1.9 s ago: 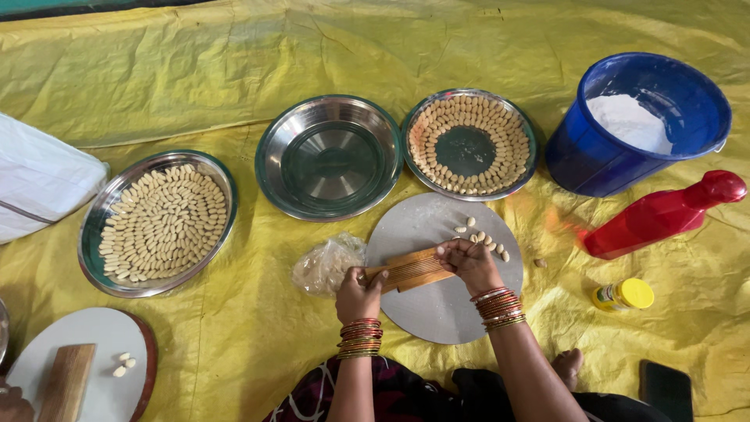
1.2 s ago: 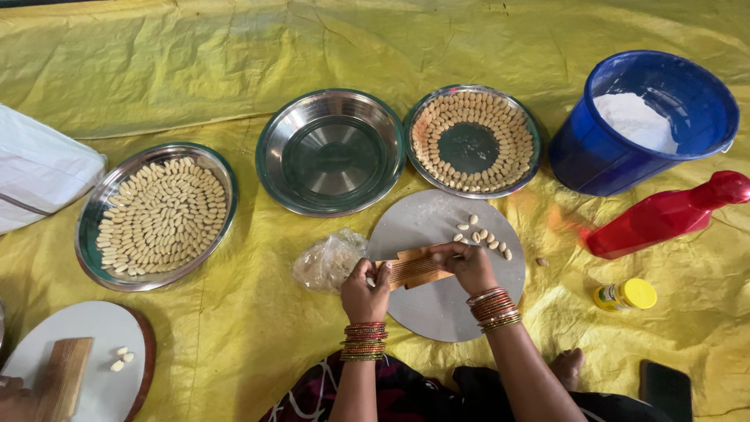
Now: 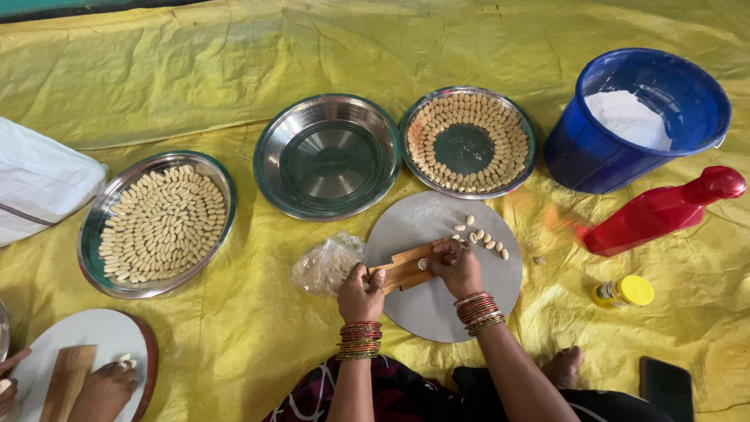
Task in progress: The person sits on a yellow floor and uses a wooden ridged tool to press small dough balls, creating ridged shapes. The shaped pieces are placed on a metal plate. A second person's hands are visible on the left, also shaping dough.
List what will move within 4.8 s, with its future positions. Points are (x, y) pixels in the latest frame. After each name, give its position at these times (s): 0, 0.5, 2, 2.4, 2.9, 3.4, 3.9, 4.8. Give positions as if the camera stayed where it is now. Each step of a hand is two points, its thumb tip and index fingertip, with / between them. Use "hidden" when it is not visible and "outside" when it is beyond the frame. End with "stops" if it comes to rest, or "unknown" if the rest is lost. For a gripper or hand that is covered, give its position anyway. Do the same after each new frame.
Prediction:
small dough piece: (423, 264) (424, 264) (436, 261) (434, 261) (445, 258) (461, 243) stops
left hand: (382, 269)/(371, 279) (378, 271)/(367, 282) (376, 270)/(365, 278) (374, 270)/(363, 281) (373, 273)/(364, 283) (361, 286)/(352, 288) (372, 259)/(386, 252) (400, 270)/(394, 250)
right hand: (423, 264)/(437, 254) (424, 264)/(440, 252) (440, 261)/(457, 258) (445, 250)/(447, 249) (446, 257)/(447, 251) (470, 243)/(469, 238) (396, 297)/(386, 281) (402, 290)/(397, 278)

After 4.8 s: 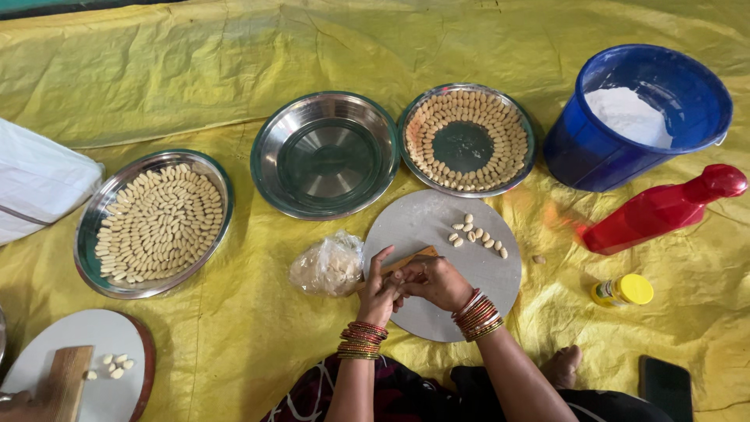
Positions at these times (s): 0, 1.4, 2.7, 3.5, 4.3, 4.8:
small dough piece: hidden (435, 247) (439, 250) (438, 251) (417, 268) (419, 268)
left hand: (400, 270)/(393, 249) (373, 270)/(379, 273) (376, 293)/(358, 267) (382, 278)/(358, 276) (387, 271)/(373, 277) (383, 275)/(369, 280)
right hand: (402, 289)/(397, 278) (443, 245)/(435, 240) (437, 248)/(433, 245) (440, 249)/(433, 249) (417, 268)/(418, 262) (419, 268)/(427, 260)

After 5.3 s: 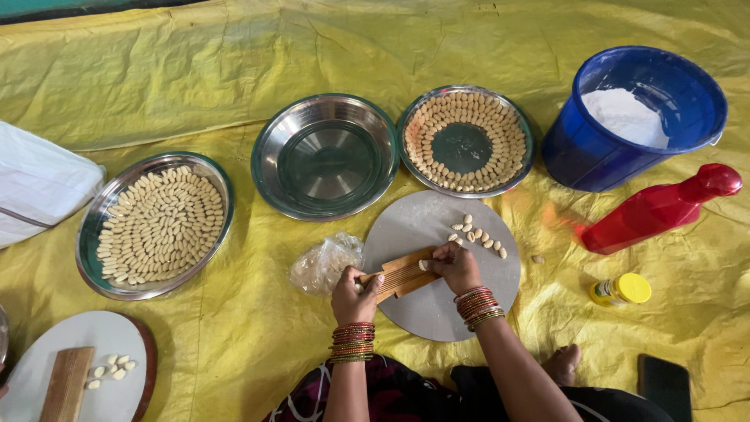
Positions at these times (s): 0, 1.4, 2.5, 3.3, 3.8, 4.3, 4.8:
left hand: (381, 275)/(366, 282) (373, 282)/(359, 283) (394, 267)/(402, 257) (397, 269)/(388, 258) (402, 273)/(394, 254) (380, 268)/(390, 271) (374, 283)/(349, 252)
right hand: (427, 265)/(436, 258) (465, 244)/(461, 242) (403, 294)/(394, 288) (406, 279)/(400, 273) (413, 265)/(412, 256) (443, 247)/(436, 247) (451, 242)/(446, 245)

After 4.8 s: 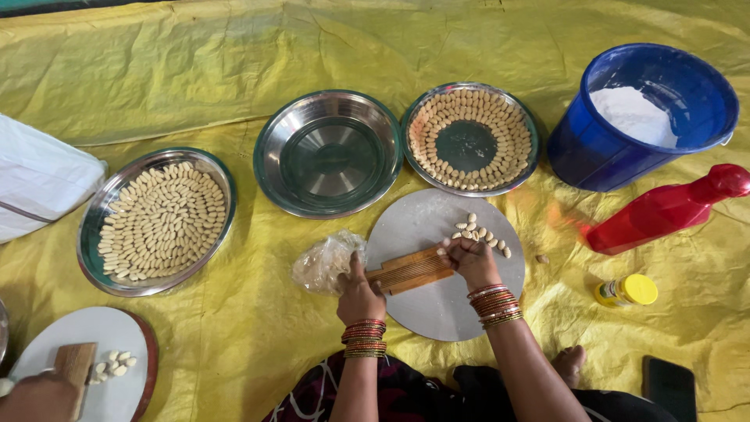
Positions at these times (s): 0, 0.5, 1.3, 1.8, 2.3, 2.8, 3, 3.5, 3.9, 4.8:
small dough piece: (442, 251) (445, 246) (435, 260) (429, 264) (430, 262) (434, 259) (437, 259) (438, 259) (428, 261) (445, 258)
left hand: (375, 282)/(351, 251) (378, 283)/(356, 276) (379, 264)/(374, 285) (380, 266)/(374, 284) (378, 267)/(371, 284) (378, 267)/(373, 282) (378, 267)/(373, 280) (378, 267)/(370, 280) (378, 268)/(370, 279) (375, 271)/(366, 285)
right hand: (453, 241)/(448, 244) (447, 244)/(442, 248) (436, 260)/(434, 256) (428, 265)/(440, 253) (429, 263)/(447, 252) (434, 261)/(453, 253) (437, 259)/(454, 255) (440, 258)/(456, 257) (430, 263)/(448, 257) (447, 254)/(451, 250)

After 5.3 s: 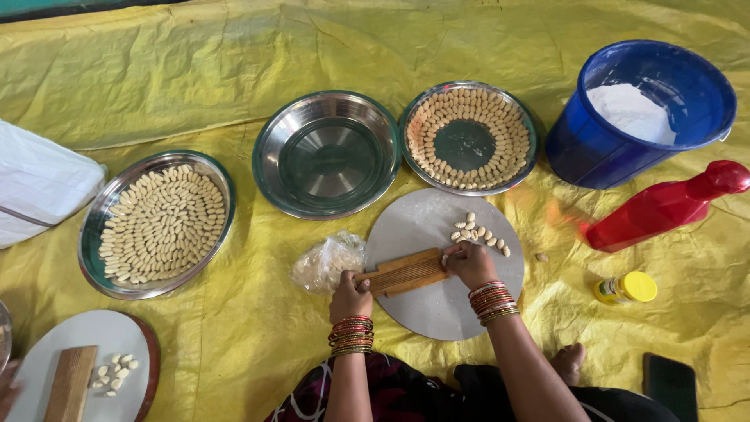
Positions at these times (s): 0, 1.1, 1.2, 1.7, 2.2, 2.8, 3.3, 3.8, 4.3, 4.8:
small dough piece: (445, 259) (443, 218) stops
small dough piece: hidden hidden hidden hidden hidden (442, 240) (412, 267) (425, 259) (437, 251) (449, 244)
lump of dough: hidden hidden hidden hidden hidden (381, 294) (395, 288) (402, 296) (403, 297) (394, 296)
left hand: (366, 280)/(355, 278) (400, 265)/(393, 253) (402, 266)/(395, 254) (399, 265)/(389, 250) (402, 270)/(396, 255) (375, 265)/(382, 268) (389, 269)/(371, 242) (402, 271)/(380, 242) (405, 274)/(391, 253) (391, 280)/(380, 256)
right hand: (451, 259)/(449, 254) (403, 293)/(401, 293) (404, 292)/(401, 291) (405, 280)/(398, 271) (410, 272)/(410, 267) (456, 247)/(447, 238) (416, 266)/(408, 260) (405, 289)/(400, 279) (408, 284)/(408, 275) (449, 249)/(456, 237)

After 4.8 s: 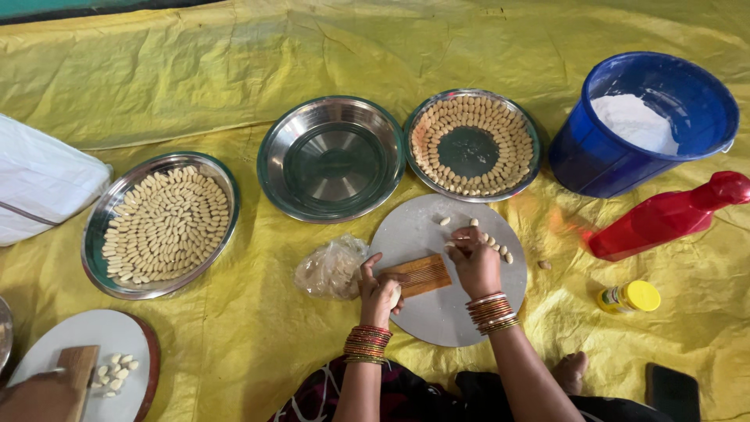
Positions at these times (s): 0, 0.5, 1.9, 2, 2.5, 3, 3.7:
ridged wooden paddle: (415, 277) (418, 277) (424, 275) (424, 275) (420, 261) stops
small dough piece: (450, 245) (453, 243) (454, 245) (452, 250) (439, 252) (428, 252) (434, 253)
left hand: (392, 281)/(381, 257) (369, 278)/(364, 273) (391, 272)/(376, 292) (391, 270)/(375, 288) (387, 263)/(383, 273) (382, 262)/(376, 275) (381, 263)/(374, 279)
right hand: (451, 250)/(457, 238) (465, 238)/(458, 238) (457, 247)/(450, 243) (459, 247)/(450, 243) (440, 252)/(440, 247) (429, 253)/(452, 229) (434, 253)/(447, 235)

